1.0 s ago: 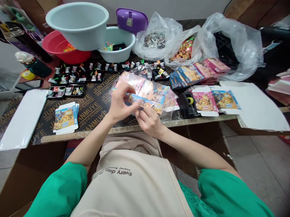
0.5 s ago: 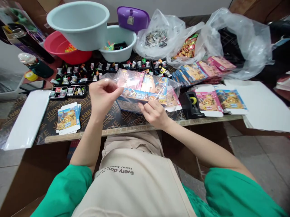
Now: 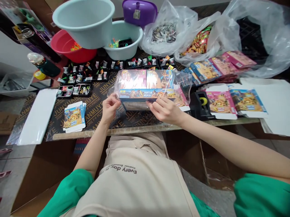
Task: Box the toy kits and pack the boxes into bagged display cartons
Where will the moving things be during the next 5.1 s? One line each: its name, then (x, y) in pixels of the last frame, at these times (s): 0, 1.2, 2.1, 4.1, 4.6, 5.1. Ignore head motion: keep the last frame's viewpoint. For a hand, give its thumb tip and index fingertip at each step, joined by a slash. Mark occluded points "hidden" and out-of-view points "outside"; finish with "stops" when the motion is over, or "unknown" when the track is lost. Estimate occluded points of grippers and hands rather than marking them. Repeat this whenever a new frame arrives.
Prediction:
pink and blue display carton: (145, 88) (146, 85) (140, 104) hidden hidden hidden
clear plastic carton bag: (147, 87) (147, 85) (142, 104) hidden hidden hidden
stack of flat blue boxes: (74, 117) (74, 117) (74, 117) (74, 117) (74, 117) (82, 115)
left hand: (121, 101)/(118, 105) (123, 97)/(119, 101) (106, 77)/(117, 87) unknown
right hand: (150, 106)/(148, 107) (171, 94)/(172, 97) (178, 79)/(148, 86) unknown

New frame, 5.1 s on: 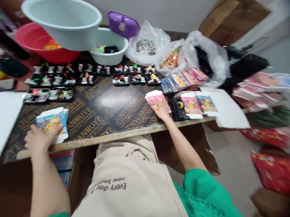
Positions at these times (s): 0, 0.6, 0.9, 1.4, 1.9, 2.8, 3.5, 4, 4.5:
stack of flat blue boxes: (62, 123) (75, 120) (124, 104) (129, 104) stops
blue toy box: hidden hidden hidden (134, 105) (131, 108) (132, 115) (132, 118) (134, 117) (132, 120)
right hand: (153, 106)/(158, 100) (155, 105)/(157, 100) (150, 104)/(149, 101) (131, 105)/(136, 98) (141, 110)/(139, 99) (135, 116)/(134, 114) unknown

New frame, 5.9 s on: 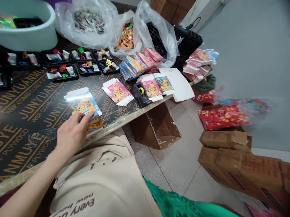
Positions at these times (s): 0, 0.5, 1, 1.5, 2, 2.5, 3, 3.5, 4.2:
blue toy box: (92, 121) (96, 117) (109, 114) (110, 114) (109, 112) (112, 111) (31, 128) (25, 119) (47, 120)
black toy kit tray: (88, 68) (88, 68) (88, 68) (88, 68) (88, 68) (88, 68) (84, 64) (91, 68) (78, 101)
left hand: (90, 121)/(95, 114) (93, 114)/(97, 106) (106, 115)/(115, 109) (106, 114)/(114, 107) (106, 112)/(111, 107) (113, 111)/(114, 110) (17, 159)/(35, 147) (50, 117)/(26, 104) (60, 129)/(40, 104)

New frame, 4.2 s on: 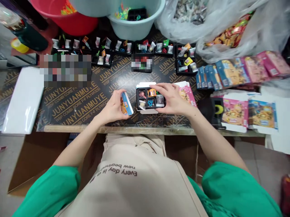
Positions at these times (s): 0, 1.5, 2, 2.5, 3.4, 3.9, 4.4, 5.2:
blue toy box: (125, 104) (132, 109) (133, 108) (133, 108) (147, 120) (147, 121) (147, 123) (158, 124)
left hand: (127, 114)/(127, 91) (144, 117)/(144, 97) (144, 116)/(143, 98) (143, 116)/(144, 97) (144, 108)/(141, 107) (142, 112)/(141, 106) (142, 118)/(141, 116) (149, 123)/(155, 117)
right hand: (154, 108)/(150, 86) (166, 130)/(165, 133) unknown

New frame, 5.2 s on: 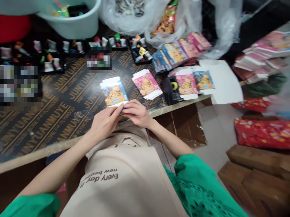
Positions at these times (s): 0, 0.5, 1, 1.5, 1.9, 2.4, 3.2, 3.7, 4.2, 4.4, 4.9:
blue toy box: (121, 112) (132, 103) (132, 107) (132, 102) (134, 102) (88, 89) (74, 92) stops
blue toy box: hidden hidden hidden hidden hidden hidden (111, 99) (116, 102) (117, 106) (115, 108) (114, 109)
left hand: (117, 115)/(122, 107) (132, 104)/(139, 96) (131, 106)/(139, 102) (128, 103)/(136, 97) (133, 102)/(135, 101) (88, 99)/(97, 94) (111, 110)/(118, 90) (113, 104)/(115, 101) (107, 102)/(109, 101) (107, 105)/(105, 100) (111, 102)/(108, 100)
right hand: (126, 115)/(123, 112) (179, 99)/(179, 98) (179, 105)/(180, 107) (145, 107)/(138, 105) (137, 104)/(133, 108) (122, 91)/(122, 81) (115, 100)/(118, 81) (118, 106)/(117, 98) (127, 94)/(121, 96) (122, 99)/(123, 96) (119, 98)/(121, 96)

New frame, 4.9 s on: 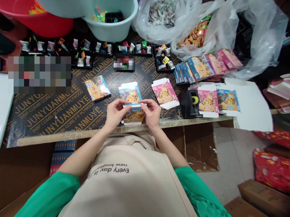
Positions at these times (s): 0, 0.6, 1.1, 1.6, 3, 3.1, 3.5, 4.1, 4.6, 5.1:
blue toy box: (133, 112) (136, 118) (141, 117) (144, 115) (145, 112) (146, 112) (113, 110) (107, 108) (117, 106) (122, 109)
black toy kit tray: (165, 64) (165, 64) (165, 64) (165, 64) (165, 64) (165, 64) (164, 64) (155, 67) (146, 93) (141, 107)
left hand: (132, 106)/(129, 103) (127, 117)/(132, 115) (137, 118)/(145, 114) (137, 115)/(150, 112) (148, 110)/(148, 111) (147, 110)/(149, 109) (99, 112)/(108, 114) (120, 113)/(119, 100) (121, 116)/(124, 94) (130, 121)/(125, 95)
right hand: (140, 103)/(141, 101) (153, 116)/(156, 105) (197, 115)/(196, 114) (197, 121)/(197, 123) (162, 97)/(158, 107) (165, 81)/(164, 81) (163, 75)/(165, 58) (156, 76)/(158, 57) (149, 103)/(146, 80) (144, 117)/(136, 96)

